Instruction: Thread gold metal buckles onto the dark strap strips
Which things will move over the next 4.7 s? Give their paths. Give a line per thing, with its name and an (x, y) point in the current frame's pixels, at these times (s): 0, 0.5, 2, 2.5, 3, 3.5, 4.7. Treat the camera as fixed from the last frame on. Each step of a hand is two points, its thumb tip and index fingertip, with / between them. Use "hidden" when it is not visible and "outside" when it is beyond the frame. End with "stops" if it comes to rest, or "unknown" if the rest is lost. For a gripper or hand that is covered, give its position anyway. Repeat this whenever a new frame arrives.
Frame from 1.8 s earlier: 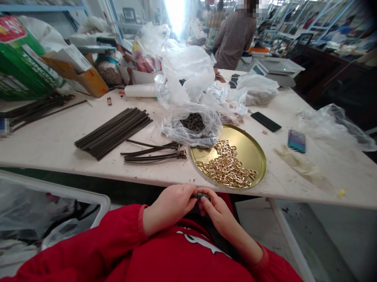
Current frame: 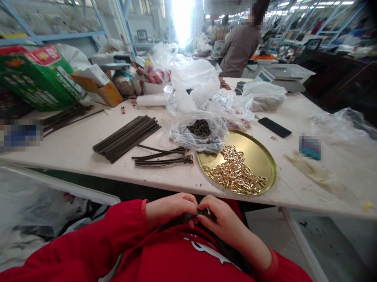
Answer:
dark strap with gold buckle: (197, 214) (168, 151) hidden hidden hidden hidden hidden
left hand: (195, 214)/(196, 213) (160, 157)/(161, 159) (197, 193)/(203, 190) (198, 190)/(203, 182) (196, 184)/(197, 179) (197, 191)/(200, 185) (193, 194)/(198, 185)
right hand: (199, 217)/(198, 214) (181, 161)/(179, 156) (207, 169)/(204, 171) (202, 167)/(200, 168) (198, 176)/(195, 177) (202, 181)/(197, 183) (209, 176)/(210, 185)

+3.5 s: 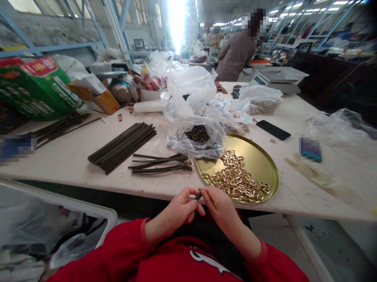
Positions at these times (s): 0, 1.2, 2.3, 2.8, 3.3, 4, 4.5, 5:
dark strap strip: (197, 197) (195, 195) (190, 181) (188, 175) (193, 179) (182, 170) (175, 163) (174, 167)
left hand: (198, 204)/(201, 197) (193, 207)/(198, 197) (190, 187)/(192, 185) (188, 177)/(190, 179) (191, 185)/(193, 187) (183, 174)/(187, 171) (175, 167)/(180, 165) (176, 172)/(182, 166)
right hand: (202, 193)/(198, 195) (209, 187)/(211, 197) (195, 170)/(195, 170) (194, 165)/(193, 166) (199, 168)/(197, 173) (203, 142)/(200, 142) (191, 140)/(189, 139) (196, 139)/(195, 139)

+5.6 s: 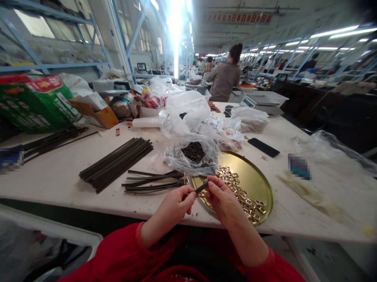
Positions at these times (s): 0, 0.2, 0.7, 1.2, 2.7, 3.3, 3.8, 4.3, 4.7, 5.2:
dark strap strip: (199, 190) (200, 194) (202, 201) (200, 209) (199, 193) (199, 205) (196, 205) (191, 201) (192, 201) (193, 206)
gold metal buckle: hidden hidden hidden hidden (213, 198) (205, 217) (200, 212) (197, 207) (197, 209) (198, 213)
small dark keeper loop: (206, 184) (207, 190) (209, 198) (206, 206) hidden hidden hidden hidden hidden hidden
left hand: (195, 193)/(196, 200) (195, 199)/(197, 205) (197, 206)/(199, 212) (196, 213)/(197, 221) (199, 200)/(201, 208) (202, 212)/(199, 219) (200, 215)/(198, 219) (198, 207)/(195, 214) (198, 210)/(196, 217) (198, 214)/(197, 222)
right hand: (208, 183)/(209, 179) (210, 191)/(210, 185) (209, 202)/(209, 193) (208, 206)/(207, 198) (214, 193)/(212, 192) (204, 211)/(202, 206) (202, 206)/(202, 205) (201, 202)/(197, 200) (200, 204)/(200, 208) (199, 207)/(199, 214)

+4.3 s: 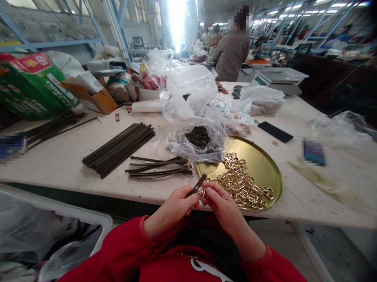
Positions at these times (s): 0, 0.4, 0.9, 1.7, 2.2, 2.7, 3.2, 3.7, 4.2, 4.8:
dark strap strip: (196, 188) (197, 188) (198, 193) (196, 192) (196, 189) (193, 192) (196, 197) (197, 197) (196, 202) (195, 206)
gold metal buckle: (202, 193) (202, 196) (203, 200) (197, 201) (200, 199) (199, 197) (200, 199) (205, 194) (196, 206) (197, 207)
left hand: (203, 194)/(200, 200) (204, 197)/(200, 203) (203, 201)/(202, 208) (200, 198)/(198, 208) (198, 196)/(199, 204) (197, 197)/(193, 206) (201, 201)/(199, 209) (192, 202)/(191, 213) (197, 207)/(196, 209) (198, 208)/(194, 210)
right hand: (207, 189)/(202, 186) (206, 191)/(205, 194) (205, 194)/(204, 201) (200, 203)/(197, 200) (202, 201)/(200, 199) (201, 198)/(203, 200) (201, 197)/(202, 200) (209, 192)/(208, 188) (197, 204)/(197, 201) (206, 211)/(200, 209)

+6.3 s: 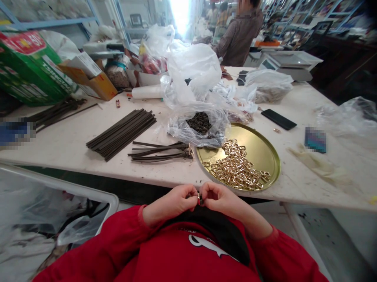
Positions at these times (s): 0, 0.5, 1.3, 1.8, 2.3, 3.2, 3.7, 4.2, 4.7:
dark strap strip: (199, 198) (196, 194) (194, 187) (194, 191) (196, 183) (186, 152) (199, 157) (203, 165) (198, 171)
gold metal buckle: (199, 197) (198, 193) (197, 185) (196, 189) hidden hidden hidden hidden (197, 166)
small dark keeper loop: hidden hidden hidden hidden hidden (200, 129) (205, 155) (205, 163) (200, 173)
left hand: (198, 200)/(196, 203) (198, 197)/(197, 201) (196, 191)/(201, 188) (192, 193)/(198, 180) (198, 184)/(206, 185) (185, 151)/(187, 154) (198, 157)/(200, 161) (203, 165)/(206, 170) (198, 172)/(201, 159)
right hand: (202, 204)/(205, 199) (199, 196)/(203, 192) (201, 193)/(196, 184) (203, 194)/(197, 188) (198, 178)/(199, 175) (201, 128)/(201, 127) (206, 157)/(206, 156) (207, 165)/(206, 162) (204, 168)/(200, 166)

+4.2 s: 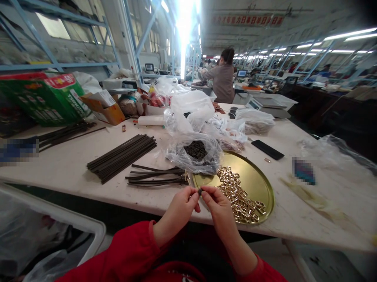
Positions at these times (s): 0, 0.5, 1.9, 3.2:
dark strap strip: (199, 193) (194, 199) (198, 221) (173, 174)
gold metal buckle: hidden (193, 194) (201, 219) (182, 176)
small dark keeper loop: (200, 191) (195, 201) (199, 221) hidden
left hand: (199, 193)/(201, 198) (194, 200)/(197, 186) (201, 221)/(199, 217) (173, 189)/(174, 175)
right hand: (202, 193)/(202, 190) (199, 196)/(195, 193) (203, 214)/(205, 220) (180, 187)/(181, 176)

